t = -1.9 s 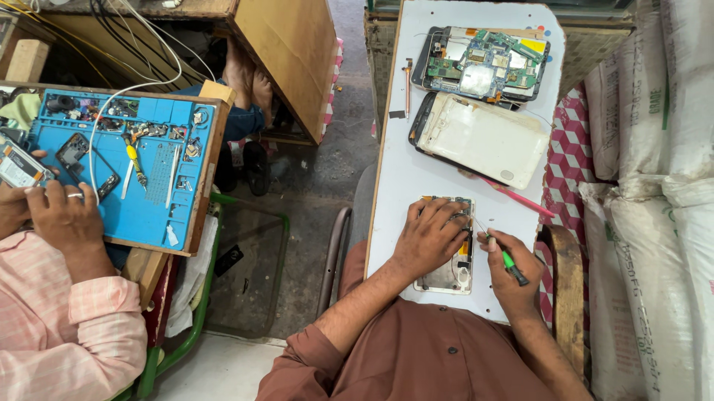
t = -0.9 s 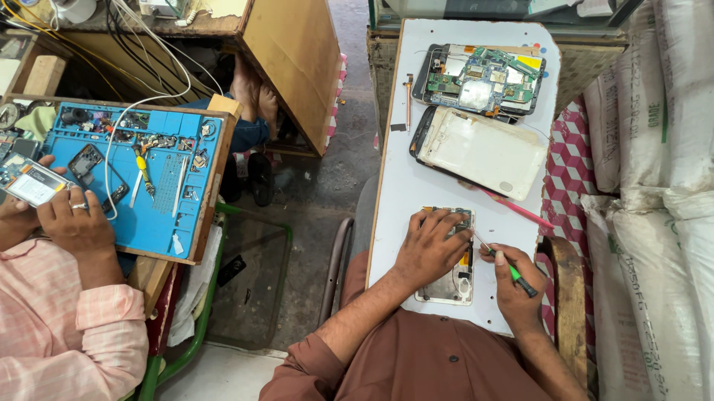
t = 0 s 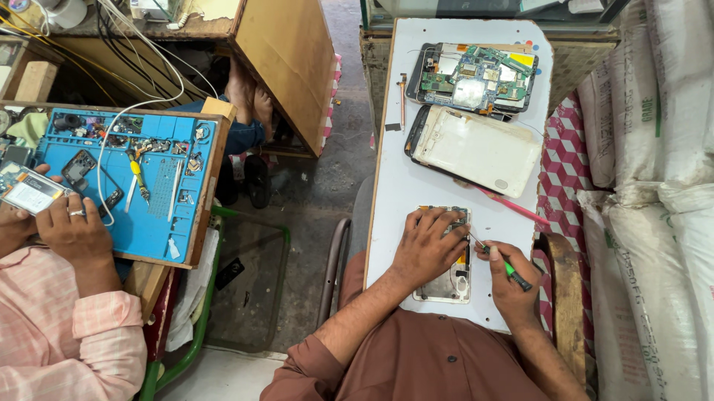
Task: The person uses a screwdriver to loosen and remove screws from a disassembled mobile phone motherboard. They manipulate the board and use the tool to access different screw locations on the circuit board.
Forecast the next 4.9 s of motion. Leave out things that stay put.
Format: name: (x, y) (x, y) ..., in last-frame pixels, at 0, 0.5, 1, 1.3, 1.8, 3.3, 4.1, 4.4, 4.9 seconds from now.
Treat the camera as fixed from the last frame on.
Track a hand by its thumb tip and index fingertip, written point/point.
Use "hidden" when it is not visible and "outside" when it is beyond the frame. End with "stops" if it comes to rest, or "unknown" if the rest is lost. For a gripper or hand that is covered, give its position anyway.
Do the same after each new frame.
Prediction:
green and black screwdriver: (507, 266) (503, 267) (502, 267) (501, 266) (498, 267) (492, 256) (493, 254) stops
opened white phone with motherboard: (444, 256) (444, 256) (445, 255) (445, 254) (443, 255) (445, 237) stops
left hand: (463, 243)/(466, 225) (463, 242)/(465, 225) (462, 241)/(466, 226) (462, 241)/(465, 225) (460, 240)/(463, 225) (461, 226)/(466, 212) stops

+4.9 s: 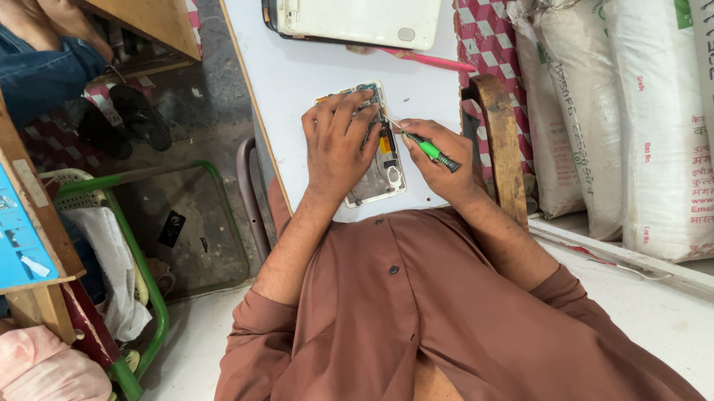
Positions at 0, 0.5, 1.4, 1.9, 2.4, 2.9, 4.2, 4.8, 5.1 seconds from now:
green and black screwdriver: (425, 146) (427, 150) (414, 133) (412, 135) (412, 128) stops
opened white phone with motherboard: (363, 145) (361, 155) (364, 165) stops
left hand: (377, 127)/(374, 108) (376, 132)/(375, 112) (376, 141)/(371, 121) (373, 143)/(370, 123) (369, 146)/(367, 128) (370, 145)/(368, 129) (374, 146)/(375, 133) (377, 146)/(379, 133) (372, 139)/(372, 124)
right hand: (409, 142)/(406, 127) (408, 140)/(404, 126) (385, 137)/(385, 121) (384, 139)/(383, 122) (382, 145)/(384, 120) (383, 145)/(385, 122) (392, 136)/(387, 125) (393, 135)/(390, 123) (388, 132)/(389, 118)

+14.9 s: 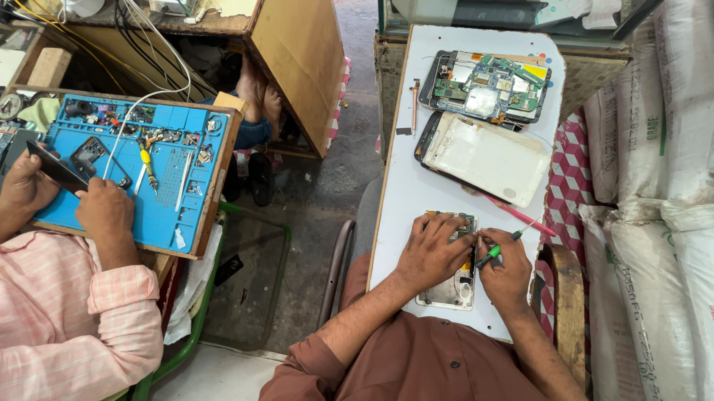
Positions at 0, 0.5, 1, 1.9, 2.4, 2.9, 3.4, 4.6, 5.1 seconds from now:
left hand: (468, 249)/(471, 236) (468, 248)/(471, 237) (468, 248)/(471, 238) (470, 253)/(472, 239) (472, 250)/(474, 239) (471, 250)/(474, 238) (471, 250)/(473, 239) (337, 249)/(333, 241) unknown
right hand: (480, 244)/(484, 231) (483, 241)/(484, 231) (482, 242)/(484, 231) (483, 242)/(485, 232) (483, 242)/(487, 232) (483, 242)/(486, 232) (483, 241)/(486, 232) (489, 243)/(491, 230) (497, 243)/(498, 231)

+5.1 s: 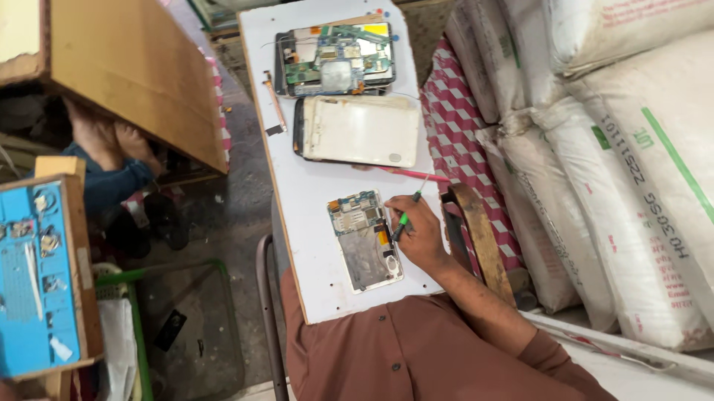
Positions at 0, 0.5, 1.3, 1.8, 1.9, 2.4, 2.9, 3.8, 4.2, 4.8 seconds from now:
green and black screwdriver: (407, 214) (408, 216) (415, 220) (409, 213) (403, 218) (398, 228) (400, 220) (396, 221) (398, 218) (398, 215)
right hand: (393, 215)/(388, 204) (394, 218)/(392, 207) (399, 215)/(395, 205) (394, 218)/(390, 205) (390, 220)/(386, 208) (379, 231)/(376, 216) (374, 236)/(379, 213) (375, 232)/(376, 212) (376, 228)/(377, 208) (375, 222)/(375, 205)

